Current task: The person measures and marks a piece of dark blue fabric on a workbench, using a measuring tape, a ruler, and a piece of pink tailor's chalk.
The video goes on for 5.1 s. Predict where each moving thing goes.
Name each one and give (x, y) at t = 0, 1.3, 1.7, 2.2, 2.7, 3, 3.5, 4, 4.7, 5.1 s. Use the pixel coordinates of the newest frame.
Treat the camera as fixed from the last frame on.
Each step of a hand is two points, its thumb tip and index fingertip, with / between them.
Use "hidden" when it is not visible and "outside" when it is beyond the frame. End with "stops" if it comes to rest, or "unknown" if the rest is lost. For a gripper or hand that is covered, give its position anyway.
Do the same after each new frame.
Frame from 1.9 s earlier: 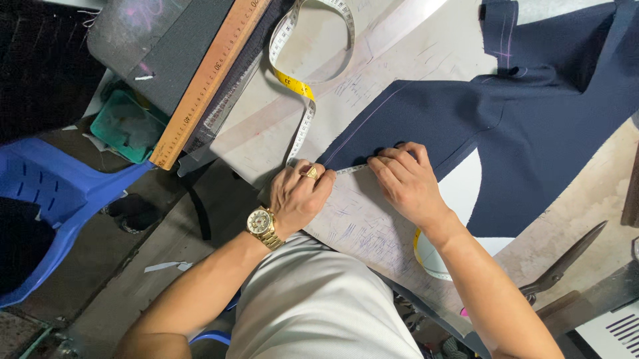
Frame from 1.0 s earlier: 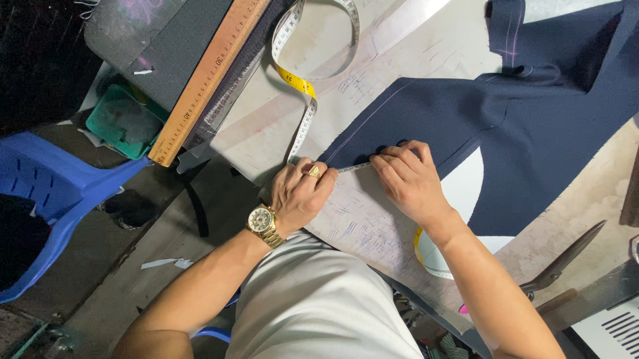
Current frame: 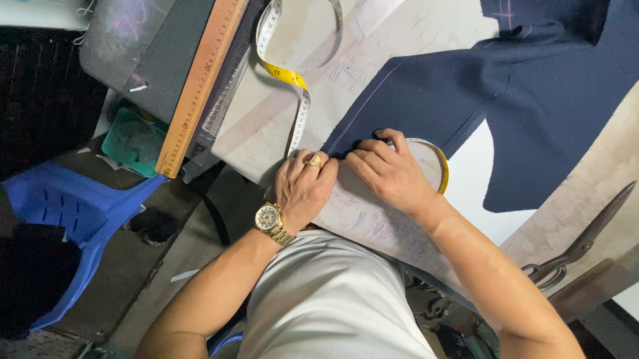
white and yellow measuring tape: (300, 83) (295, 101) (296, 104) (297, 104) (299, 101) (295, 99) (293, 96) (308, 121) outside outside
dark blue fabric piece with white panel: (504, 100) (481, 101) (475, 96) (476, 100) (479, 102) (479, 103) (481, 104) (567, 138) (535, 157) (521, 126)
clear plastic curved ruler: (334, 45) (334, 45) (334, 45) (334, 45) (334, 45) (334, 45) (334, 45) (334, 45) outside (365, 28)
left hand: (333, 166)/(331, 169) (299, 170)/(306, 167) (298, 171)/(306, 166) (301, 172)/(308, 167) (302, 171)/(310, 166) (302, 168)/(310, 165) (305, 167)/(312, 165) (334, 221)/(344, 181) (430, 59)/(458, 22) (503, 97)/(538, 65)
right hand: (355, 163)/(346, 156) (347, 159)/(344, 155) (347, 158)/(343, 154) (348, 156)/(345, 153) (347, 155)/(347, 152) (348, 154)/(346, 152) (350, 154)/(348, 152) (309, 279)/(316, 266) (467, 237)/(480, 229) (528, 181)/(556, 172)

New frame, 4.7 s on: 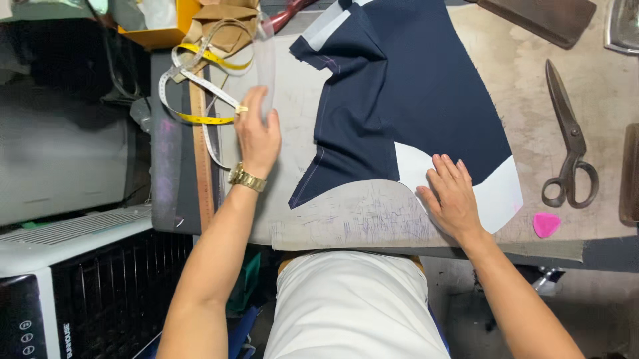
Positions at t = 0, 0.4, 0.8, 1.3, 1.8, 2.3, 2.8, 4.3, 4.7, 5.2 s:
white and yellow measuring tape: (205, 88) (213, 103) stops
dark blue fabric piece with white panel: (411, 105) (405, 94) (409, 76) (397, 85) stops
wooden ruler: (202, 155) (202, 155) (202, 155) (202, 155) (202, 155) (202, 155) (202, 155) (306, 171) (310, 188) (202, 134)
clear plastic curved ruler: (266, 80) (258, 124) stops
left hand: (271, 109)/(265, 88) (352, 93)/(355, 66) (321, 175)/(318, 153) (321, 218)/(318, 197) (245, 213)/(241, 201) (248, 200)/(244, 198) (237, 189)/(241, 178) (327, 279)/(313, 269) (320, 280)/(304, 268) (209, 216)/(190, 206)
right hand: (418, 186)/(426, 175) (422, 121)/(440, 102) (429, 141)/(438, 132) (346, 197)/(348, 185) (339, 184)/(345, 170) (371, 208)/(375, 200) (477, 210)/(480, 202) (332, 209)/(332, 201) (332, 211)/(331, 204) (307, 213)/(307, 203)

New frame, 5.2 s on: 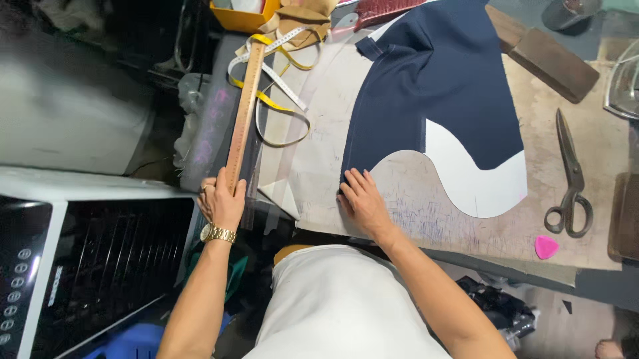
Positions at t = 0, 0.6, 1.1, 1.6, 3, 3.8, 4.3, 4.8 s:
clear plastic curved ruler: (296, 125) (296, 125) (360, 129) (351, 126) (349, 120) (349, 121) (348, 122) (345, 127)
pink tailor's chalk: (545, 246) (545, 246) (544, 245) (514, 224) (370, 87) (366, 86) (360, 127) (365, 106)
left hand: (243, 182)/(228, 168) (288, 140)/(287, 136) (336, 162)/(341, 154) (351, 139)/(354, 125) (348, 124)/(356, 93) (348, 124)/(356, 93) (349, 125)/(355, 94) (347, 134)/(353, 103)
right hand: (337, 195)/(340, 184) (497, 222)/(505, 218) (531, 243)/(556, 243) (502, 218)/(497, 221) (370, 87)/(374, 85) (365, 86)/(369, 84) (360, 128)/(364, 125) (364, 108)/(368, 105)

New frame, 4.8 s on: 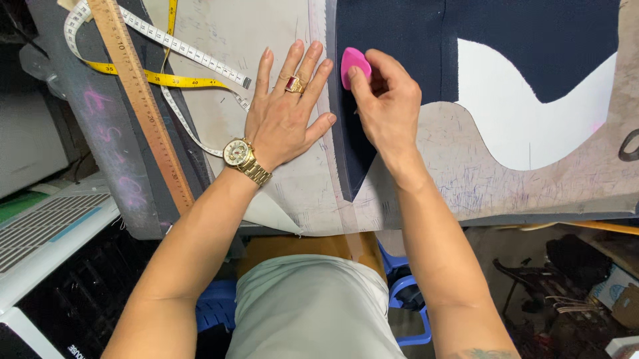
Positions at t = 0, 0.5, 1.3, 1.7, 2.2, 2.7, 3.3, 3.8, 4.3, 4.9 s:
clear plastic curved ruler: (329, 110) (330, 114) (334, 130) (333, 151) (342, 167) stops
pink tailor's chalk: (354, 65) (347, 73) (396, 159) (406, 178) (419, 173) (417, 177) (418, 172) (417, 171) (393, 223) (365, 240)
left hand: (335, 116)/(331, 60) (334, 114)/(330, 58) (346, 178)/(334, 133) (345, 179)/(336, 137) (339, 178)/(338, 144) (338, 175)/(339, 139) stops
right hand: (354, 70)/(360, 58) (345, 83)/(348, 72) (397, 162)/(408, 153) (407, 182)/(416, 174) (422, 179)/(431, 174) (421, 183)/(429, 177) (421, 179)/(430, 173) (421, 179)/(430, 173) (396, 231)/(398, 229) (365, 242)/(358, 235)

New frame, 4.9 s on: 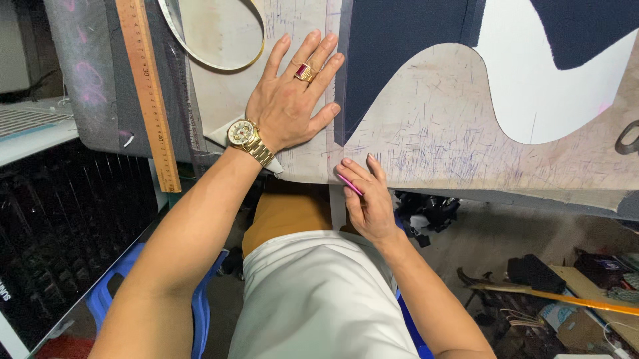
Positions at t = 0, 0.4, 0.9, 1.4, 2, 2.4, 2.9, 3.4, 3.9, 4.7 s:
clear plastic curved ruler: (337, 98) (337, 98) (337, 97) (337, 99) (338, 101) (337, 102) (334, 99) (335, 108) (337, 122) (263, 71)
pink tailor's chalk: (349, 184) (348, 184) (347, 184) (346, 184) (347, 182) (373, 108) (359, 19) (349, 76) (364, 166) (400, 199)
left hand: (337, 104)/(342, 55) (335, 105)/(341, 55) (337, 106)/(342, 55) (337, 105)/(341, 55) (337, 106)/(342, 56) (341, 142)/(339, 54) (340, 140)/(337, 54) (337, 139)/(339, 53) (341, 140)/(338, 57) (272, 125)/(283, 100)
right hand: (349, 188)/(343, 178) (348, 188)/(340, 176) (347, 188)/(341, 180) (346, 187)/(339, 178) (346, 184)/(339, 172) (373, 118)/(373, 108) (361, 22)/(365, 20) (349, 81)/(351, 83) (363, 174)/(368, 169) (403, 207)/(399, 206)

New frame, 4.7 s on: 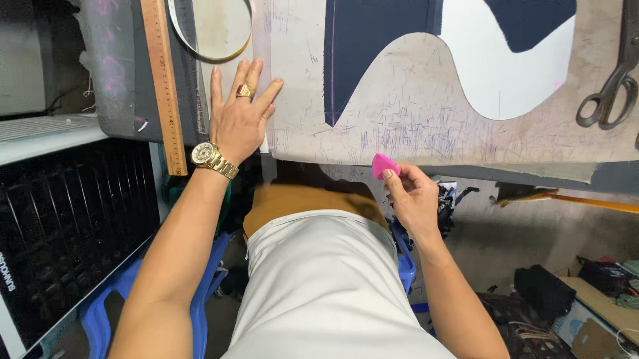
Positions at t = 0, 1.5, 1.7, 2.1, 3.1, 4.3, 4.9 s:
dark blue fabric piece with white panel: (444, 22) (444, 22) (444, 22) (444, 22) (444, 22) outside (495, 18)
clear plastic curved ruler: (262, 60) outside stops
pink tailor's chalk: (384, 166) (333, 120) (326, 120) (288, 110) hidden hidden hidden
left hand: (269, 106)/(279, 81) (331, 116)/(332, 127) (325, 116)/(325, 124) (287, 104)/(290, 112) outside (411, 55)/(409, 10) outside
right hand: (388, 172)/(385, 173) (430, 136)/(427, 131) (476, 134)/(471, 130) (528, 110)/(526, 105) (475, 107)/(500, 96) (514, 119)/(531, 100) (580, 75)/(580, 66)

